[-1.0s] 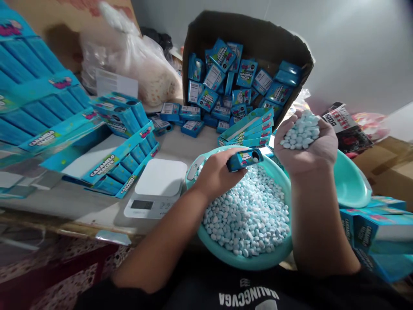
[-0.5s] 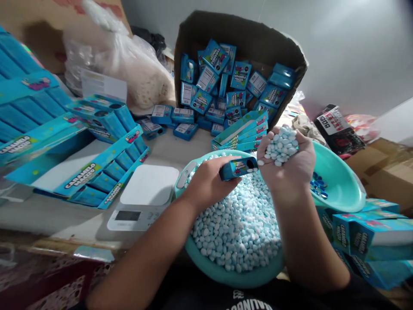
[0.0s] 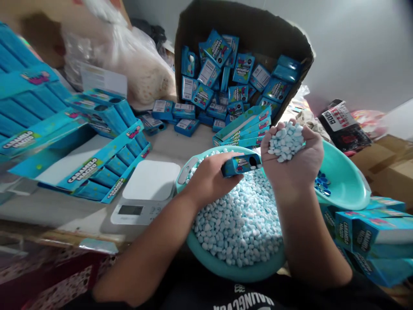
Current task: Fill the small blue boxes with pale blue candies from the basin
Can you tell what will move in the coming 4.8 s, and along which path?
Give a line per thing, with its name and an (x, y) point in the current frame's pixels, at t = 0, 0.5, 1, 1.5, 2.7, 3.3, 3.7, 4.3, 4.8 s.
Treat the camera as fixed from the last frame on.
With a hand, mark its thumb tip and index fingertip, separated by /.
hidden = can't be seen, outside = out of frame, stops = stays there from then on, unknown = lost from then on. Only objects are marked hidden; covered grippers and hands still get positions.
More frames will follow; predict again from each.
left hand: (241, 174)/(245, 155) (241, 174)/(246, 156) (240, 174)/(246, 157) (240, 175)/(245, 156) (240, 174)/(247, 158) (239, 174)/(247, 160) (240, 175)/(245, 156) (238, 174)/(238, 157) (242, 171)/(235, 154)
right hand: (305, 126)/(298, 124) (304, 126)/(297, 126) (306, 125)/(297, 127) (310, 124)/(299, 131) (318, 121)/(297, 127) (305, 120)/(286, 131) (258, 146)/(256, 143) (259, 156)/(251, 157) (231, 221)/(236, 179)

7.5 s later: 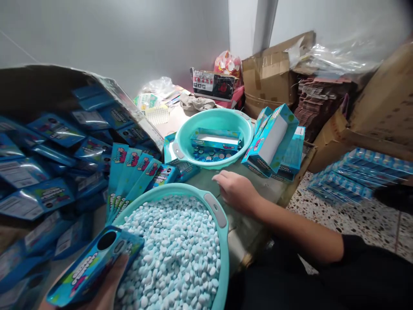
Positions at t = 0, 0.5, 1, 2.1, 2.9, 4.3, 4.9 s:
small blue candy box: hidden hidden hidden (113, 257) (118, 252) (51, 299) outside
right hand: (221, 185)/(213, 182) (215, 174)/(212, 171) (236, 190)/(232, 194) (203, 175)/(196, 172) (207, 188)/(203, 189) outside outside

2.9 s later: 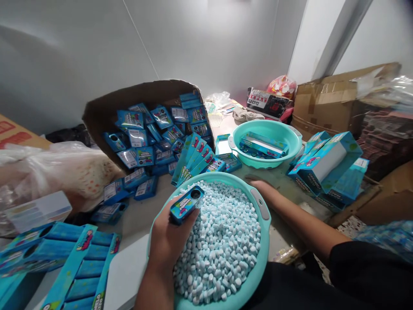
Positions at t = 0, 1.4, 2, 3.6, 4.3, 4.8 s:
small blue candy box: (187, 203) (163, 209) (103, 265) (122, 263) stops
small blue candy box: (135, 178) (135, 178) (135, 178) hidden (145, 180) (180, 193)
left hand: (195, 207)/(184, 196) (180, 212)/(165, 203) (123, 260)/(94, 253) (149, 183)/(149, 170) (141, 183)/(108, 176) (181, 205)/(175, 189)
right hand: (247, 186)/(242, 187) (177, 203)/(170, 204) (155, 213)/(142, 210) (194, 240)/(179, 230) (180, 276)/(176, 239) (207, 232)/(193, 219)

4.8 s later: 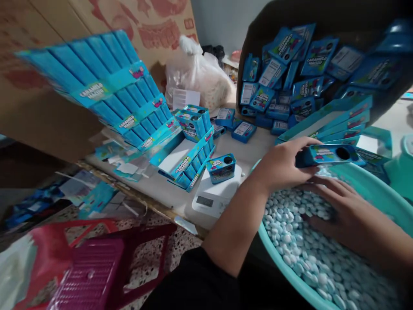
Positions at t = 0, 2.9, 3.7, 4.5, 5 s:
small blue candy box: (329, 156) (334, 159) (340, 170) (335, 170) (335, 172)
left hand: (320, 168)/(324, 148) (325, 173)/(327, 155) (328, 184)/(332, 171) (326, 184)/(330, 172) (325, 185)/(328, 175)

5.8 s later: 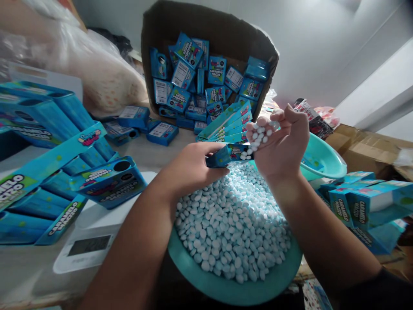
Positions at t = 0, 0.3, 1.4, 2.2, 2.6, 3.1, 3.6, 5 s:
right hand: (288, 103)/(274, 120) (299, 92)/(270, 119) unknown

